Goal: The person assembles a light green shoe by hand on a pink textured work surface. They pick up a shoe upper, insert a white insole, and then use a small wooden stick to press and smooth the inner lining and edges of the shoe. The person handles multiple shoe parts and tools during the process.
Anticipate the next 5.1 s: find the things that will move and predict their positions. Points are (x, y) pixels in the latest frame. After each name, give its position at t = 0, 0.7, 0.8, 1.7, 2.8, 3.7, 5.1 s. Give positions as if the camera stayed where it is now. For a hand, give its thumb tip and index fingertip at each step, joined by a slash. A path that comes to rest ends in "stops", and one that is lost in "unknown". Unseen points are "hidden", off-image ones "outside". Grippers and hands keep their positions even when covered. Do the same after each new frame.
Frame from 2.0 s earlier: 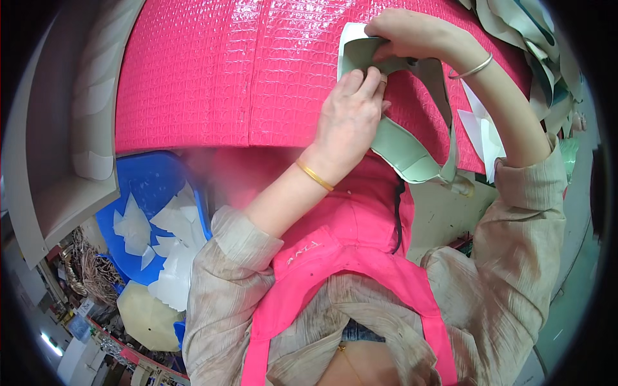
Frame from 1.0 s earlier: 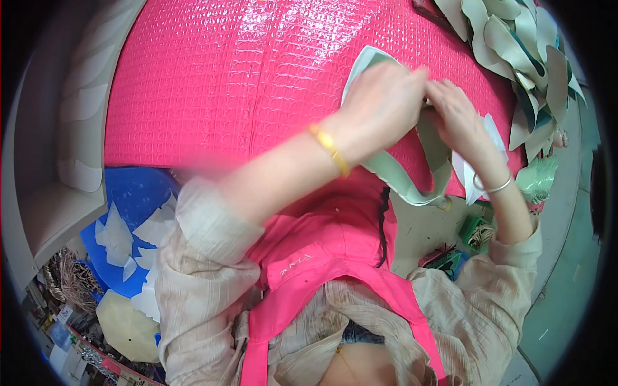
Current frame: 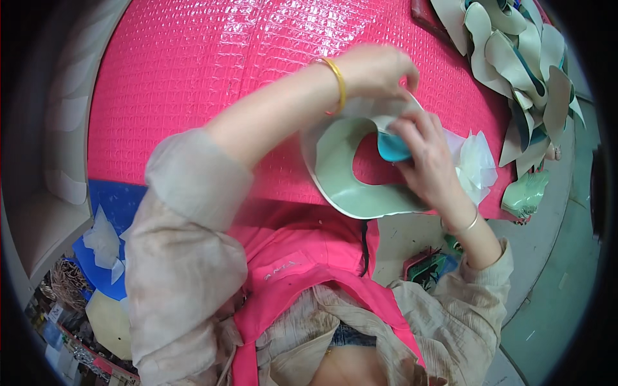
light green shoe upper: (343, 164) (361, 113) (380, 122) (393, 123) (395, 149) (401, 161) (387, 97)
left hand: (407, 98)/(405, 84) (350, 163)/(353, 133) (357, 155)/(359, 126) (375, 146)/(382, 122) (365, 162)/(384, 140) (294, 53)/(288, 16) (380, 52)/(384, 59)
right hand: (405, 148)/(396, 131) (370, 104)/(385, 94) (369, 101)/(384, 92) (411, 114)/(415, 80) (415, 196)/(394, 174) (423, 179)/(419, 128) (395, 217)/(429, 176)

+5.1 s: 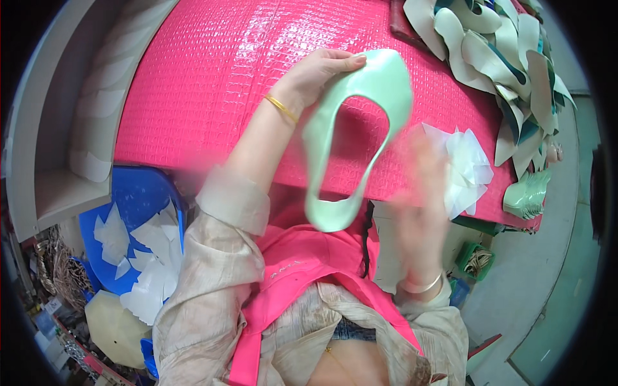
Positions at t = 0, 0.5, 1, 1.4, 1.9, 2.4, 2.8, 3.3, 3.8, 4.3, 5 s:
light green shoe upper: (372, 96) (400, 112) (390, 100) (342, 127) (313, 108) (310, 121) (319, 118) (565, 183) (522, 202) hidden hidden
left hand: (362, 59)/(368, 67) (399, 141)/(392, 149) (336, 228)/(342, 199) (308, 96)/(316, 87) (290, 98)/(307, 97) (287, 114)/(303, 112) (310, 64)/(317, 77) (223, 81)/(237, 85) (337, 121)/(337, 112) (423, 61)/(431, 45) (449, 45)/(466, 33)
right hand: (379, 190)/(403, 146) (436, 104)/(423, 100) (426, 71)/(410, 77) (356, 30)/(370, 6) (326, 144)/(342, 140) (333, 160)/(329, 157) (390, 130)/(391, 110) (554, 190)/(554, 194) (545, 194)/(538, 199) (484, 83)/(485, 73) (530, 90)/(538, 83)

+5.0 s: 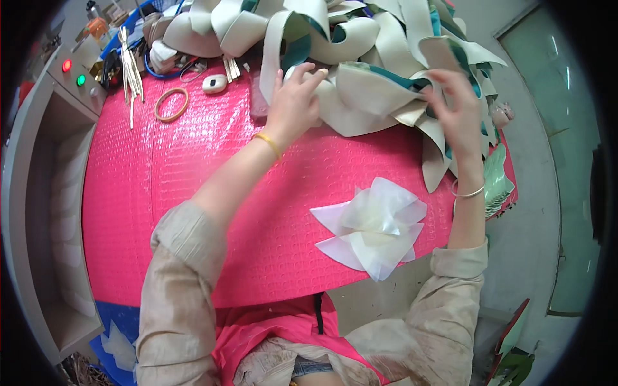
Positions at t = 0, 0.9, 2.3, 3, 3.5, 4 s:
shoe upper with teal lining: (444, 60) (542, 122) (314, 174) (215, 219) (215, 219) (224, 212)
translucent triangular toe sheet: hidden hidden hidden (407, 194) (394, 246) (315, 291)
left hand: (312, 97)/(325, 70) (422, 98)/(434, 81) (288, 140)/(293, 134) (362, 266)/(365, 246) (393, 245)/(389, 223) (193, 194)/(181, 189)
right hand: (425, 90)/(434, 72) (582, 144)/(573, 129) (347, 267)/(331, 261) (423, 190)/(422, 184) (419, 253)/(424, 232) (344, 260)/(331, 249)

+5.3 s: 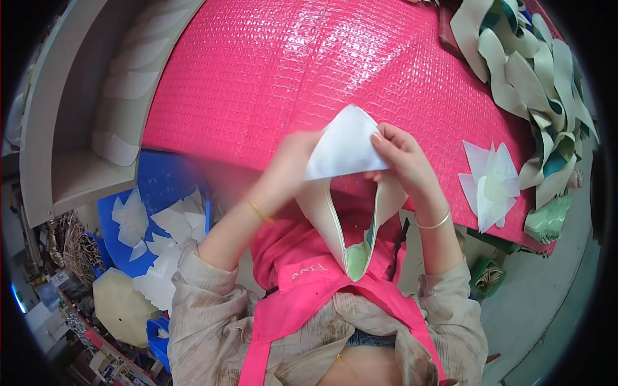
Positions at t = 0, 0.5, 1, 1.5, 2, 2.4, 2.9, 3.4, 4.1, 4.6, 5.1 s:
shoe upper with teal lining: (343, 193) (342, 181) (342, 185) (324, 188) (321, 95) (287, 82) (287, 82) (392, 70) (377, 21) (378, 52) (390, 56)
translucent triangular toe sheet: (345, 147) (351, 142) (349, 141) (340, 137) (326, 46) (350, 48) (350, 48) (402, 33) hidden hidden hidden
white curved heel stiffener: (114, 148) (114, 148) (114, 148) (114, 148) (106, 147) (98, 141) (220, 97) (490, 126) (486, 56) (455, 20) (464, 12)
left hand: (331, 149)/(331, 148) (329, 139)/(323, 147) (302, 166)/(304, 135) (274, 153)/(280, 124) (139, 144)/(138, 140) (76, 133)/(75, 119) (275, 268)/(294, 202) (347, 152)/(332, 137) (394, 2)/(439, 81) outside unknown
right hand: (381, 135)/(369, 138) (377, 141)/(380, 157) (388, 155)/(404, 139) (365, 176)/(354, 158) (374, 94)/(364, 72) (215, 150)/(211, 153) (224, 38)/(208, 66) (501, 114)/(492, 93) (474, 65)/(490, 30) (432, 99)/(492, 53) (407, 58)/(429, 35)

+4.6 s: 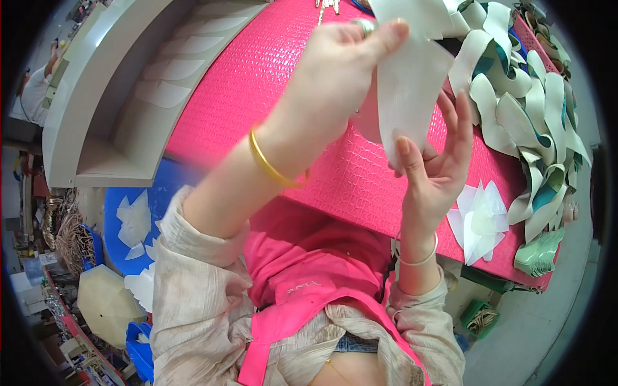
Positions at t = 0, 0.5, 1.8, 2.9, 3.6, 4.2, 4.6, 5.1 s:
shoe upper with teal lining: (372, 96) (384, 100) (359, 107) (364, 99) (345, 77) (357, 94) (372, 95) (342, 80)
white curved heel stiffener: (410, 72) (428, 63) (366, 142) (360, 123) (335, 93) (366, 119) (371, 107) (312, 66)
left hand: (405, 22)/(415, 54) outside/(430, 29) (351, 176)/(356, 167) (351, 111)/(359, 115) (312, 53)/(336, 72) (386, 166)/(385, 160) (363, 139)/(371, 139) (326, 86)/(298, 72)
right hand: (406, 131)/(460, 93) (394, 102)/(415, 82) (370, 108)/(374, 103) (418, 77)/(392, 71) (338, 123)/(328, 116) (405, 99)/(376, 116) (382, 144)/(367, 118) (315, 134)/(320, 107)

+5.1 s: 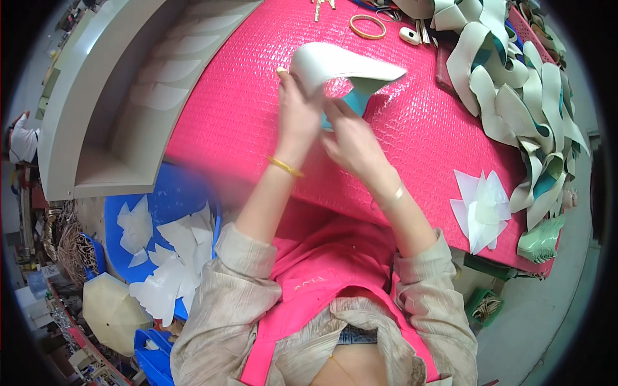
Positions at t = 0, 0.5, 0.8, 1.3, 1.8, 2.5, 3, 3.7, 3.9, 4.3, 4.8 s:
shoe upper with teal lining: (343, 75) (372, 105) (397, 63) (400, 49) (377, 108) (383, 117) (376, 108) (376, 108) (376, 108) (376, 108) (375, 97)
left hand: (327, 82)/(297, 68) (286, 43)/(372, 45) (320, 7)/(403, 19) (422, 121)/(423, 98) (344, 172)/(367, 157) (339, 198)/(345, 173) (329, 189)/(339, 139) (317, 186)/(338, 153) (323, 190)/(340, 158) (341, 184)/(345, 185) (385, 135)/(393, 118)
right hand: (319, 131)/(322, 104) (386, 76)/(362, 89) (412, 59)/(425, 36) (458, 52)/(435, 48) (393, 83)/(393, 85) (430, 104)/(436, 101) (358, 164)/(360, 150) (349, 170)/(337, 156) (349, 167)/(343, 160) (359, 150)/(358, 146) (408, 105)/(397, 85)

